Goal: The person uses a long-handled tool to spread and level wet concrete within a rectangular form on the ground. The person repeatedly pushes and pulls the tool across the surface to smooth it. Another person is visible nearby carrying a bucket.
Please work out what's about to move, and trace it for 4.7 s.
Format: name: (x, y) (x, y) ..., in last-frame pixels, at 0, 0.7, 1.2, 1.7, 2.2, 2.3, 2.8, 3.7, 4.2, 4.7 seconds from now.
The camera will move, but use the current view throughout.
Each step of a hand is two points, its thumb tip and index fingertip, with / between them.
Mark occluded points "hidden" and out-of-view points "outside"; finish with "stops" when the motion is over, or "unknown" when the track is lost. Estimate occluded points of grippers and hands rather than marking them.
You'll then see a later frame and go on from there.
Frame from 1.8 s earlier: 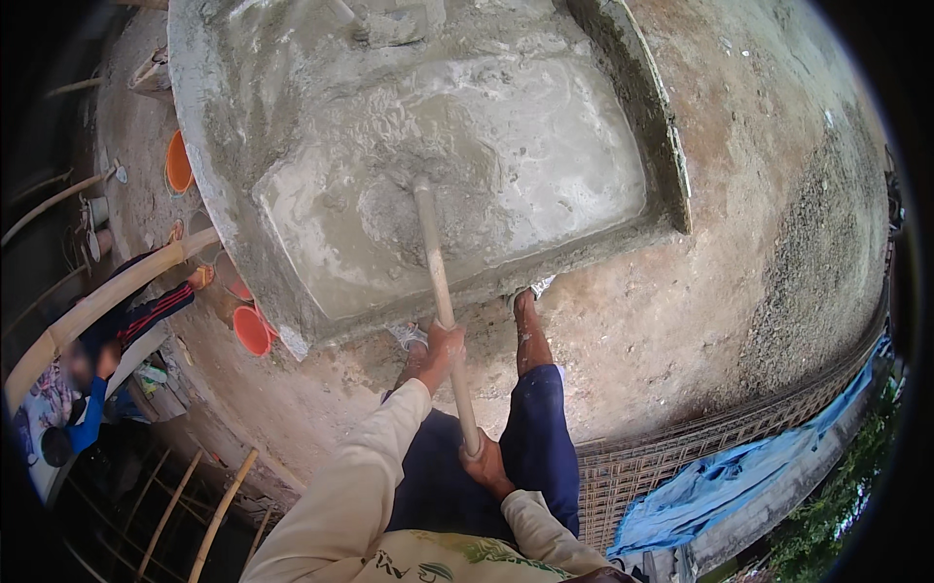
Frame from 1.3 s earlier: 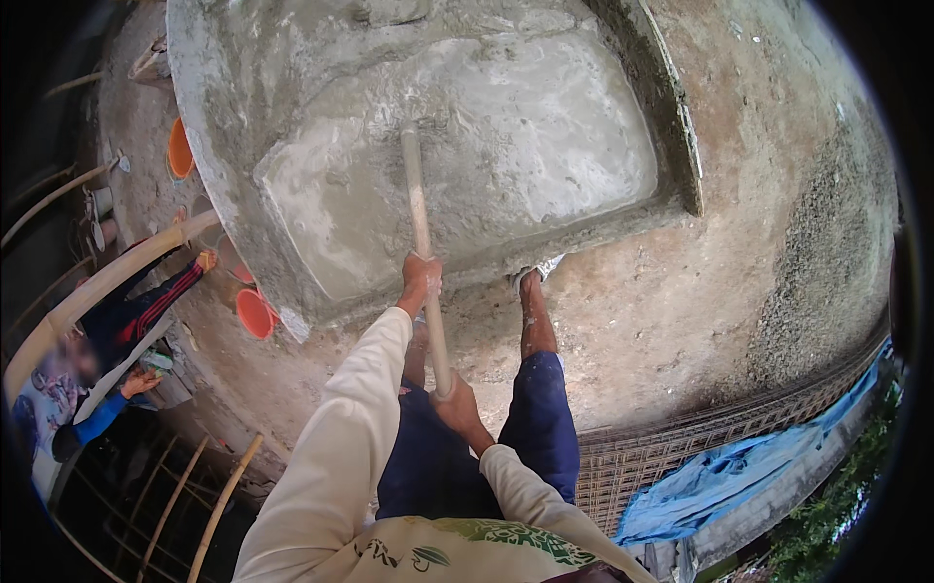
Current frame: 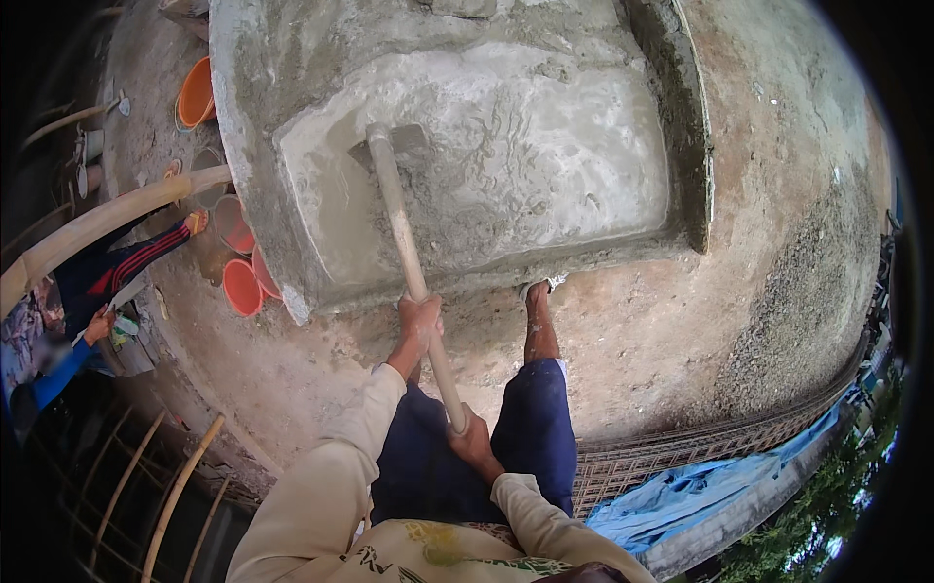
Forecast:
hoe with long wooden handle: (404, 240) (466, 279) (300, 130) (376, 194) (373, 65) (387, 77) (537, 74) (625, 81) (554, 101) (280, 103)
left hand: (435, 294)/(427, 294) (515, 315)/(509, 321) (342, 157)/(340, 164) (413, 220)/(405, 217) (408, 81)/(404, 89) (428, 82)/(428, 91) (582, 105)/(577, 104) (643, 114)/(640, 112) (589, 173)/(581, 173) (312, 121)/(304, 124)
right hand: (448, 422)/(453, 413) (574, 433)/(576, 421) (397, 293)/(396, 276) (453, 346)/(458, 332) (441, 123)/(439, 109) (475, 123)/(471, 110) (658, 192)/(655, 185) (666, 194)/(668, 187) (583, 268)/(591, 264) (339, 175)/(336, 157)

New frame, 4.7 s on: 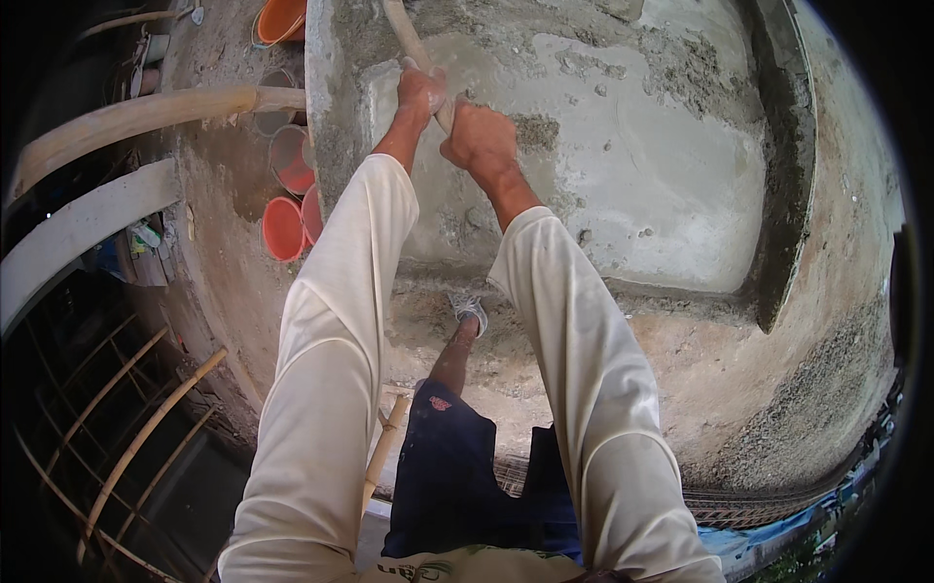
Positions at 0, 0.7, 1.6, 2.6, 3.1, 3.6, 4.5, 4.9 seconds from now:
hoe with long wooden handle: (409, 41) (517, 56) (493, 120) (384, 76) (426, 212) (509, 174) (729, 218) (763, 174)
left hand: (438, 73)/(425, 74) (555, 85)/(551, 85) (503, 124)/(500, 130) (407, 115)/(379, 106) (452, 231)/(447, 234) (533, 184)/(523, 190) (667, 156)/(636, 148) outside
right hand: (461, 144)/(462, 123) (625, 213)/(625, 203) (522, 277)/(532, 262) (385, 265)/(395, 248) (453, 391)/(459, 375) (561, 360)/(566, 347) (699, 367)/(723, 326) (778, 229)/(777, 204)

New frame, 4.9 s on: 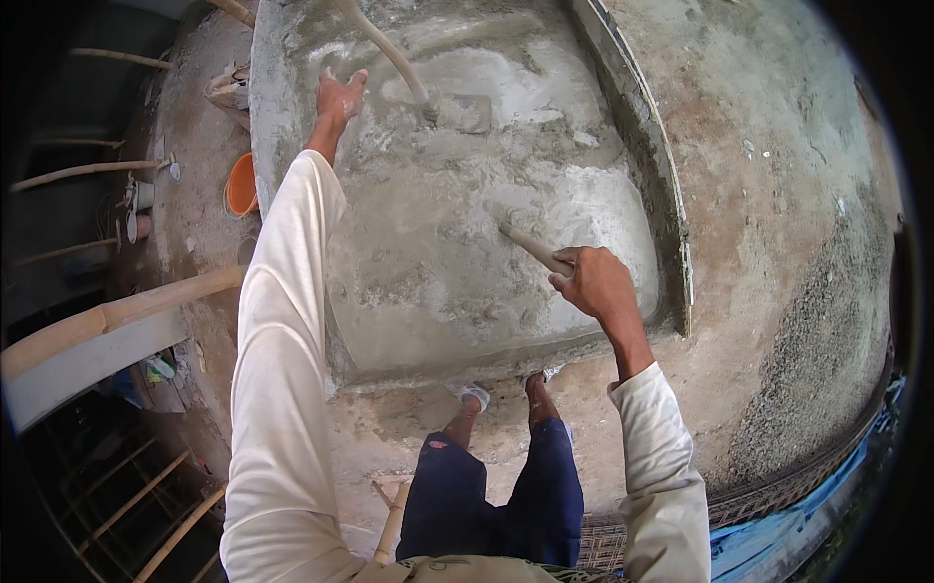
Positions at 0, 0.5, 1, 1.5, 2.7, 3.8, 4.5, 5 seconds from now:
hoe with long wooden handle: (534, 248) (524, 236) (517, 234) (518, 249) (495, 258) (481, 270) (461, 273) (474, 267)
hoe with pale wooden handle: (391, 52) (409, 60) (401, 82) (408, 121) (339, 171) (302, 253) (254, 389) (289, 478)
left hand: (364, 74)/(325, 72) outside (374, 42)/(373, 49) (407, 115)/(411, 120) (350, 229)/(354, 229) (315, 275)/(316, 279) (274, 475)/(283, 468) (302, 526)/(302, 524)
right hand: (558, 279)/(562, 259) (550, 287)/(555, 268) (542, 282)/(550, 265) (548, 299)/(554, 277) (518, 307)/(524, 284) (504, 316)/(508, 297) (487, 295)/(489, 273) (509, 280)/(514, 255)

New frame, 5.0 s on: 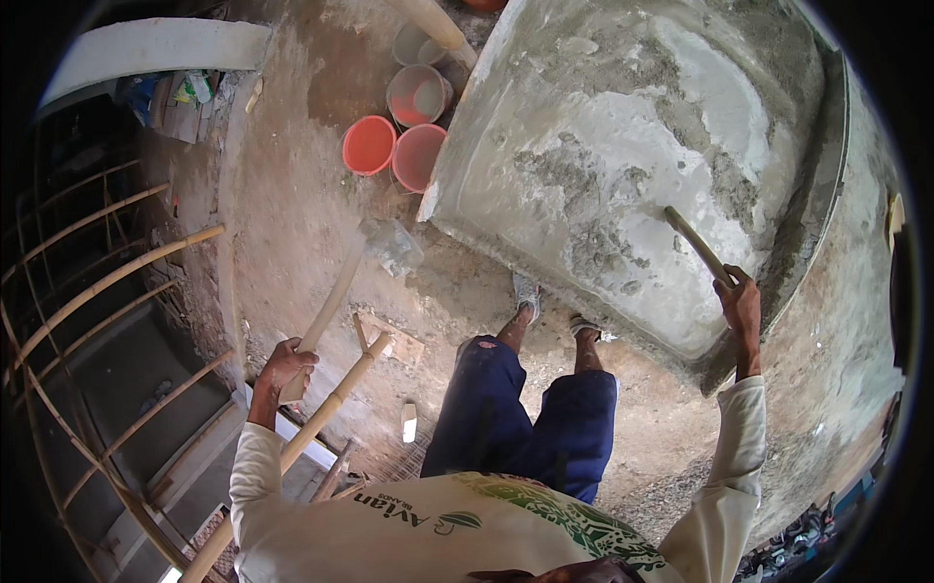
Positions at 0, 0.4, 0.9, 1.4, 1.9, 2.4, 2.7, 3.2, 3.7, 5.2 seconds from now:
hoe with long wooden handle: (698, 243) (691, 254) (677, 280) (659, 302) (743, 245) (705, 288) (767, 237) (739, 290) (719, 293) (677, 184)
hoe with pale wooden handle: (339, 291) (362, 238) (384, 211) (416, 228) stops
left hand: (317, 359)/(313, 354) (343, 258)/(341, 259) (336, 233)/(333, 214) (654, 301)/(647, 314) (736, 256)/(730, 254) (693, 320)/(688, 316) (753, 242)/(744, 222) (727, 315)/(722, 311) (704, 311)/(698, 306) (671, 222)/(664, 218)
right hand: (719, 280)/(728, 266) (709, 305)/(721, 289) (652, 359)/(676, 337) (604, 402)/(630, 385) (681, 340)/(689, 332) (637, 394)/(644, 389) (722, 307)/(727, 302) (672, 384)/(682, 382) (664, 377)/(675, 372) (645, 302)/(654, 294)

